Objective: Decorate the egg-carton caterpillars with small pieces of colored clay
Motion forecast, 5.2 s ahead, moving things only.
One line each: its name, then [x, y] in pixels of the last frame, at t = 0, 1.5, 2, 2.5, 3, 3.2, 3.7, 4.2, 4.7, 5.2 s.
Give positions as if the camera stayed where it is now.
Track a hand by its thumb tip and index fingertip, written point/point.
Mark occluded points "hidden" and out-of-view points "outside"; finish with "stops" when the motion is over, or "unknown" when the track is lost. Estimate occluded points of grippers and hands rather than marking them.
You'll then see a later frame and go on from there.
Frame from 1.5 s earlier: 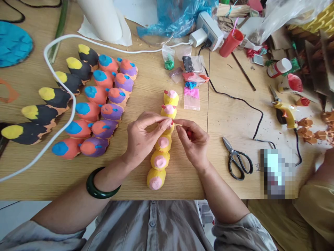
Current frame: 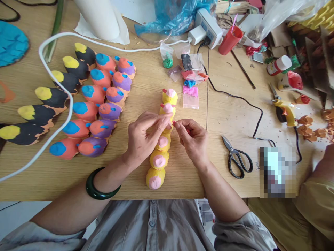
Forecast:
left hand: [168, 118]/[175, 122] [172, 121]/[172, 126] [171, 121]/[173, 126] [172, 121]/[174, 122] [169, 120]/[173, 123] [170, 120]/[174, 123] [172, 123]/[174, 129] [174, 124]/[179, 124] [175, 124]/[177, 128] [170, 122]/[175, 117]
right hand: [174, 122]/[174, 128] [172, 128]/[169, 128] [172, 126]/[170, 127] [173, 124]/[171, 126] [178, 122]/[173, 123] [179, 122]/[175, 121] [175, 126]/[172, 123] [179, 118]/[180, 122] [177, 120]/[176, 119] [181, 117]/[181, 120]

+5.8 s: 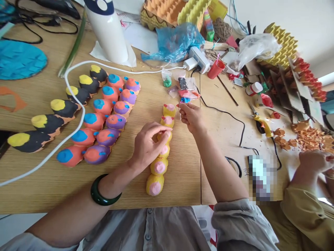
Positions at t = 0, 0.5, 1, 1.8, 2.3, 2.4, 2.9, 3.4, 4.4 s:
left hand: [168, 132]/[172, 133] [167, 131]/[171, 133] [166, 131]/[171, 133] [166, 131]/[171, 132] [162, 125]/[168, 124] [157, 122]/[162, 117] [154, 119]/[157, 115] [160, 122]/[166, 123] [164, 126]/[163, 129]
right hand: [177, 104]/[180, 108] [175, 105]/[179, 108] [176, 105]/[180, 108] [181, 110]/[175, 106] [187, 110]/[185, 105] [190, 111]/[191, 106] [190, 119]/[187, 123] [186, 123]/[182, 128] [181, 127]/[175, 125]

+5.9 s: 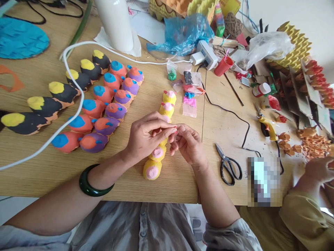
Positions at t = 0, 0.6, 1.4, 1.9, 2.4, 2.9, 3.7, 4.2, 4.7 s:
small red clay piece: hidden hidden hidden [170, 116] [170, 119] [172, 121] [176, 125] [175, 125] [174, 127]
red clay lump: hidden [177, 127] [175, 129] [186, 124] [185, 133] [186, 139] hidden hidden hidden
left hand: [176, 128]/[176, 131] [175, 128]/[180, 126] [175, 129]/[175, 131] [171, 118]/[172, 117] [169, 118]/[173, 120] [173, 116]/[169, 127] [174, 126]/[179, 131] [170, 123]/[175, 127] [176, 126]/[175, 132]
right hand: [179, 126]/[173, 133] [179, 127]/[174, 132] [176, 128]/[174, 135] [188, 122]/[184, 120] [184, 136]/[182, 122] [180, 126]/[175, 125] [175, 128]/[172, 128] [177, 125]/[176, 130] [173, 129]/[171, 131]

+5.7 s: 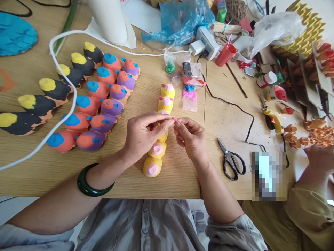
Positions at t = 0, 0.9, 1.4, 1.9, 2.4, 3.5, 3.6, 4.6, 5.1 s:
small red clay piece: [174, 119] [176, 124] [172, 119] [173, 122] [157, 104] [159, 111] stops
left hand: [175, 120]/[176, 121] [176, 122]/[174, 128] [170, 117]/[171, 121] [173, 120]/[173, 120] [155, 103]/[155, 106] [159, 111]/[159, 112] [159, 111]/[159, 112] [156, 108]/[160, 109] [157, 107]/[158, 110]
right hand: [174, 120]/[173, 124] [174, 120]/[177, 125] [170, 123]/[171, 125] [172, 122]/[173, 126] [177, 117]/[174, 122] [174, 120]/[172, 120] [174, 120]/[172, 118] [173, 124]/[168, 118] [173, 124]/[168, 119]

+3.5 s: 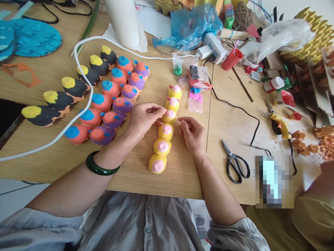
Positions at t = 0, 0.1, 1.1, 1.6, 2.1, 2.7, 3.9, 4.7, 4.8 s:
red clay lump: hidden hidden hidden hidden [194, 122] [185, 125] [182, 122] stops
left hand: [166, 110]/[166, 112] [166, 110]/[166, 112] [163, 107]/[167, 109] [164, 106]/[165, 110] [173, 110]/[177, 111] [182, 123]/[184, 125] [180, 121]/[184, 121] [184, 123]/[185, 118] [182, 123]/[184, 122]
right hand: [180, 120]/[178, 120] [180, 120]/[177, 118] [179, 124]/[174, 118] [178, 124]/[174, 118] [206, 111]/[196, 107] [203, 111]/[181, 106] [183, 122]/[180, 120] [185, 119]/[181, 125] [185, 119]/[181, 126]

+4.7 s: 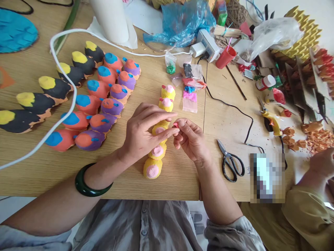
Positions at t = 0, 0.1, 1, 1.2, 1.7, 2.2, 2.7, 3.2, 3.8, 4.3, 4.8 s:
small red clay piece: hidden hidden hidden [170, 115] [175, 121] [176, 123] [174, 121] [175, 120] [172, 124] stops
red clay lump: [175, 125] [176, 124] [173, 124] [190, 119] hidden hidden hidden hidden hidden hidden hidden
left hand: [177, 125]/[179, 120] [176, 124]/[178, 124] [169, 119]/[172, 122] [169, 116]/[171, 115] [174, 121]/[177, 121] [174, 122]/[181, 123] [175, 119]/[178, 123] [174, 119]/[176, 123] [172, 117]/[173, 122] [172, 120]/[174, 123] [172, 121]/[175, 122]
right hand: [179, 121]/[175, 126] [179, 121]/[175, 128] [177, 122]/[176, 127] [189, 119]/[189, 118] [183, 120]/[175, 125] [179, 118]/[177, 128] [175, 121]/[176, 127] [174, 121]/[175, 128] [173, 122]/[174, 128] [175, 121]/[172, 127] [174, 122]/[176, 129]

